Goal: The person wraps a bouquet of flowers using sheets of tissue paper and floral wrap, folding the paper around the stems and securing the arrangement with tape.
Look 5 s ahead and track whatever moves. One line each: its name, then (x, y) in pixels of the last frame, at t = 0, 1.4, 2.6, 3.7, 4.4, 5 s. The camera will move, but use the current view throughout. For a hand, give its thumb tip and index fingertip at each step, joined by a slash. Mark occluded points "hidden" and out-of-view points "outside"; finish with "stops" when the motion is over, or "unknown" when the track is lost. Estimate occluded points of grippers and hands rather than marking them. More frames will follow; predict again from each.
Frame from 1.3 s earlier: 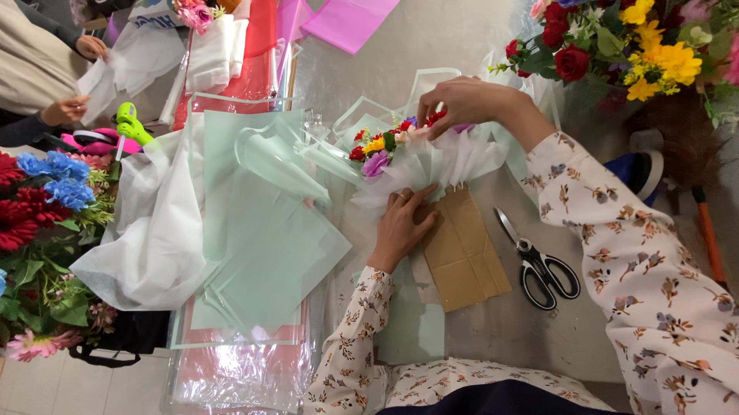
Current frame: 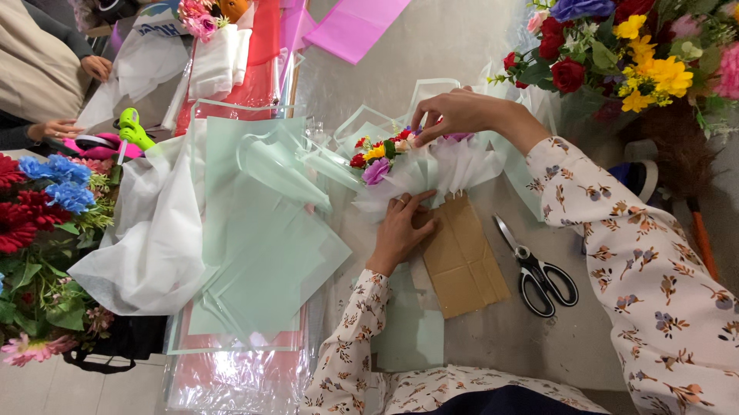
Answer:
left hand: (436, 221)/(433, 190) (431, 212)/(433, 190) (429, 202)/(431, 194) (436, 218)/(439, 205) stops
right hand: (413, 146)/(414, 131) (448, 196)/(448, 192) (446, 221)/(437, 211) (454, 200)/(456, 193) (424, 145)/(424, 141) (408, 165)/(413, 155)

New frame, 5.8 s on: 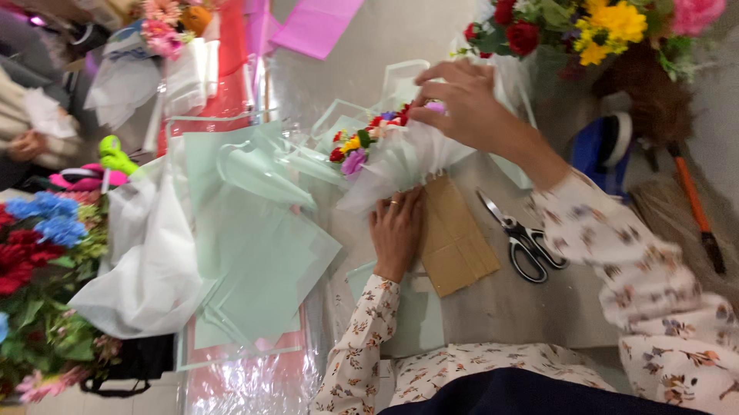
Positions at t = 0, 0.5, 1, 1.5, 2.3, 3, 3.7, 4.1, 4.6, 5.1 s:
right hand: (413, 116)/(419, 113) (622, 200)/(627, 188) (611, 191)/(610, 190) (619, 207)/(612, 219) (514, 222)/(505, 213) (423, 179)/(421, 157) (424, 178)/(424, 155) (428, 174)/(427, 156) (428, 172)/(429, 158) (429, 194)/(426, 177)

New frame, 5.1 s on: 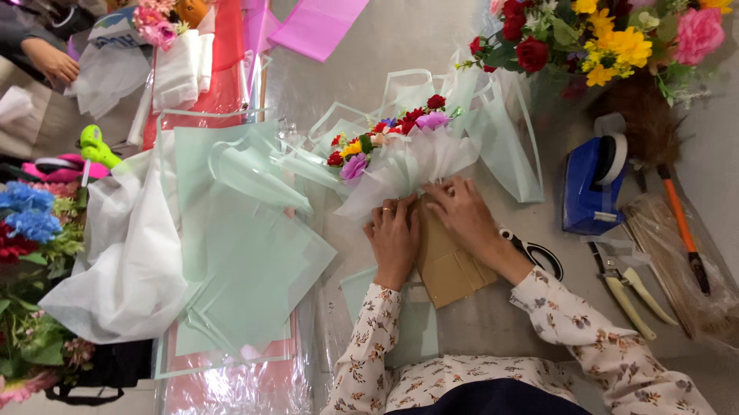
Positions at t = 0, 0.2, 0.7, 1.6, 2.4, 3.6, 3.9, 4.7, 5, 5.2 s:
right hand: (428, 204)/(426, 187) (428, 205)/(425, 187) (420, 203)/(419, 195) (389, 136)/(389, 135) (619, 217)/(616, 205) (588, 247)/(580, 244) (466, 219)/(453, 187) (416, 192)/(418, 178) stops

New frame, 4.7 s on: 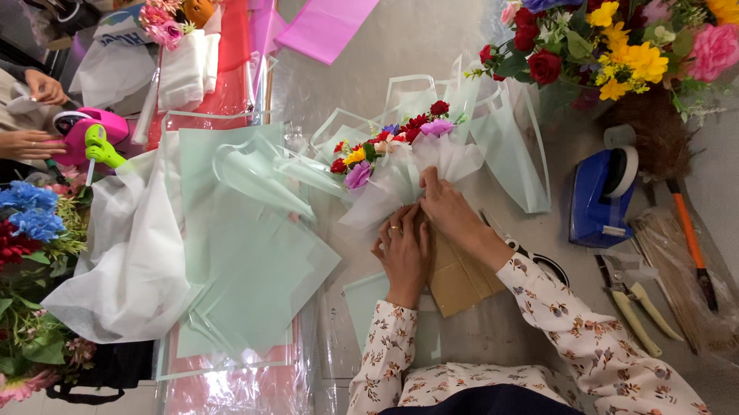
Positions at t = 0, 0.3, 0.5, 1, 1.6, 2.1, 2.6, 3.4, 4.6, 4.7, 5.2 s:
right hand: (421, 201)/(423, 188) (420, 198)/(421, 187) (421, 197)/(424, 185) (418, 197)/(423, 183) (416, 196)/(423, 183) (422, 196)/(438, 186) (422, 195)/(437, 183) (620, 231)/(641, 237) (623, 240)/(617, 247) (618, 246)/(611, 253) (580, 269)/(575, 263)

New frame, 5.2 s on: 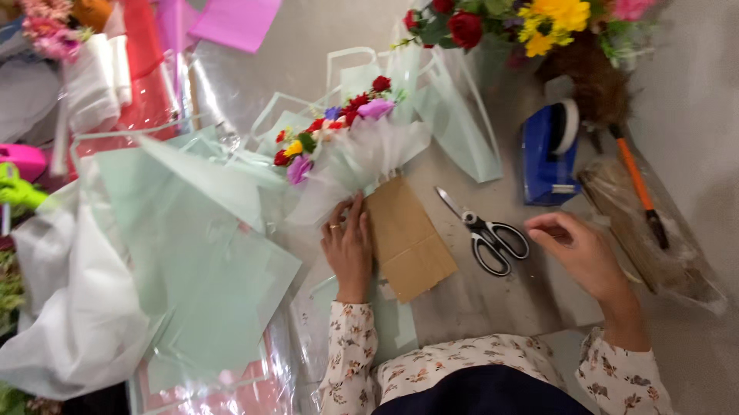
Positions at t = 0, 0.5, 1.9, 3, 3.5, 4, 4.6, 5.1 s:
left hand: (363, 215)/(358, 195) (356, 200)/(354, 195) (349, 216)/(345, 204) (355, 224)/(350, 201) (345, 219)/(344, 205) (390, 219)/(375, 194) stops
right hand: (533, 232)/(528, 227) (377, 200)/(370, 185) (364, 182)/(352, 159) (371, 206)/(359, 189) (372, 195)/(371, 187) (342, 154)/(335, 145) (330, 104)/(329, 109) (361, 124)/(352, 128)

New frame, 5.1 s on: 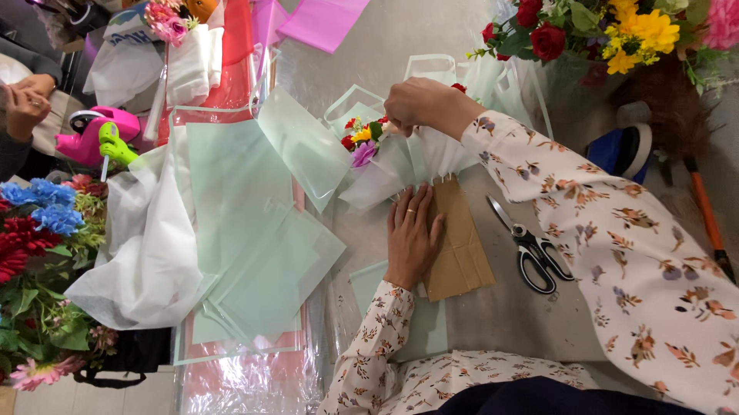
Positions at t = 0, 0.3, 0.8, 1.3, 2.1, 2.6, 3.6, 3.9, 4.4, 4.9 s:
small mint wrap square with a partly cut border strip: (375, 289) (375, 289) (375, 289) (375, 289) (395, 303) (377, 301) (456, 267) (479, 257) (473, 257) (467, 261)
folded translucent mint wrap sheet: (304, 148) (304, 148) (304, 148) (304, 148) (304, 148) (304, 148) (304, 148) (298, 141) (242, 217) (250, 223)
left hand: (441, 215)/(430, 187) (442, 215)/(430, 188) (442, 215)/(432, 188) (440, 215)/(429, 187) (401, 305)/(369, 296) (356, 300)/(335, 292) (341, 233)/(343, 226) (331, 201)/(321, 178) (282, 264)/(260, 263) (345, 278)/(335, 263)
right hand: (421, 125)/(412, 127) (413, 132)/(411, 123) (390, 154)/(401, 139) (374, 123)/(382, 118) (455, 289)/(444, 272) (457, 296)/(456, 282) (480, 280)/(482, 260) (495, 273)/(494, 260) (491, 270)/(489, 261) (485, 273)/(476, 265)

